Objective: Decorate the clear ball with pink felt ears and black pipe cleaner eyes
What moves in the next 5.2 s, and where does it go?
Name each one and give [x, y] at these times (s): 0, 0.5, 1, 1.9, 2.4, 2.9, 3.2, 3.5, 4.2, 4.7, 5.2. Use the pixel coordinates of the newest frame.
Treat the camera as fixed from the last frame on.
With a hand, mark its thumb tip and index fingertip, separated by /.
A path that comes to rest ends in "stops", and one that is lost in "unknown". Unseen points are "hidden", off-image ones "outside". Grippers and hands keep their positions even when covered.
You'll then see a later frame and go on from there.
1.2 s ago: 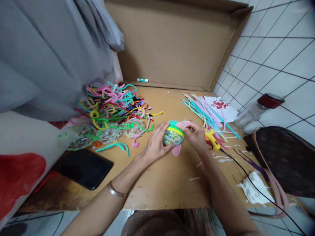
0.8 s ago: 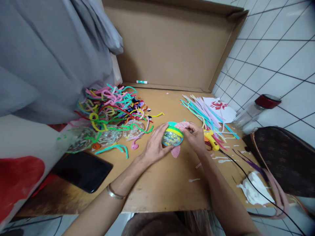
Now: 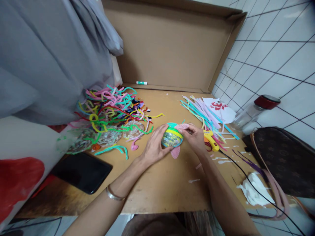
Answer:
left hand: [173, 147]/[169, 126] [174, 147]/[170, 127] [172, 142]/[171, 127] [177, 135]/[176, 125] [177, 135]/[176, 125] [177, 135]/[176, 126] [177, 135]/[173, 124] stops

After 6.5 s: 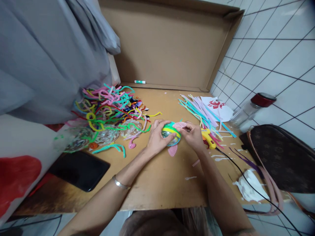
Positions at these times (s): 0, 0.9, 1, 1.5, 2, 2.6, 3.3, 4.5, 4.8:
left hand: [174, 134]/[171, 123] [175, 135]/[172, 124] [175, 135]/[172, 124] [174, 134]/[171, 123] [174, 134]/[170, 123] [174, 134]/[171, 123] [175, 131]/[172, 123] [174, 128]/[175, 127] [174, 128]/[175, 127]
right hand: [177, 128]/[177, 130] [177, 129]/[176, 130] [177, 129]/[177, 131] [177, 128]/[176, 129] [176, 129]/[179, 131] [178, 126]/[178, 124] [178, 128]/[180, 131] [185, 122]/[183, 126] [184, 121]/[182, 124]

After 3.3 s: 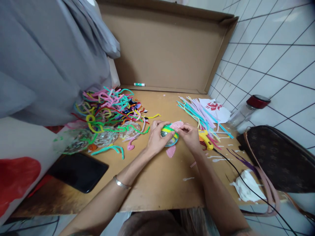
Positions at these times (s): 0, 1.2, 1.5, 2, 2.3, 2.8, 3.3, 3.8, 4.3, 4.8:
right hand: [175, 129]/[178, 132] [182, 124]/[181, 127] [182, 123]/[179, 125] [177, 125]/[179, 129] [177, 126]/[177, 125] [176, 129]/[179, 133] stops

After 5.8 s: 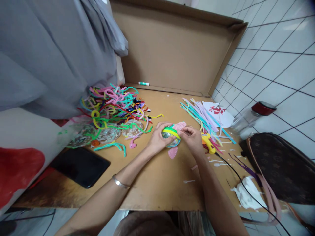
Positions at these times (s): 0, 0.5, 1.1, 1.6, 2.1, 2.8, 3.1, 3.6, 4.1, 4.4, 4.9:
right hand: [178, 132]/[180, 133] [179, 128]/[178, 127] [179, 127]/[179, 128] [180, 127]/[180, 129] [178, 128]/[178, 127] [181, 131]/[182, 131] [180, 131]/[182, 133] [180, 131]/[180, 134] [180, 131]/[181, 134] [179, 131]/[180, 133] [179, 132]/[180, 132]

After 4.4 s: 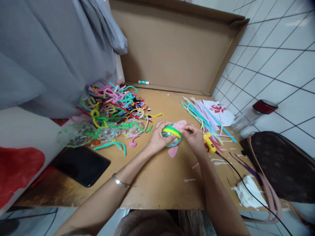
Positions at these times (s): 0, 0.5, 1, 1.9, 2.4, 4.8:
right hand: [180, 130]/[181, 132] [179, 131]/[181, 131] [178, 134]/[181, 131] [192, 127]/[190, 126] [190, 128]/[187, 128] [185, 139]/[183, 141]

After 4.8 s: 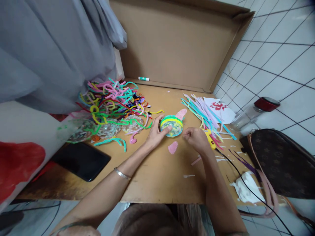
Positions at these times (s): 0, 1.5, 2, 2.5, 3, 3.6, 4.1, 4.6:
clear ball wrapped with green and yellow pipe cleaners: hidden [175, 122] [175, 122] [170, 126] [176, 119] [171, 127] stops
pink felt ear: hidden [185, 114] [185, 114] [180, 115] [191, 110] [184, 120] stops
pink felt ear: [173, 147] [173, 127] [167, 124] [159, 119] [157, 115] [158, 119] stops
right hand: [185, 136]/[183, 138] [178, 129]/[176, 126] [186, 123]/[184, 116] [179, 126]/[181, 123] [181, 124]/[185, 116] [169, 134]/[177, 125] [172, 135]/[178, 124] [173, 134]/[178, 124]

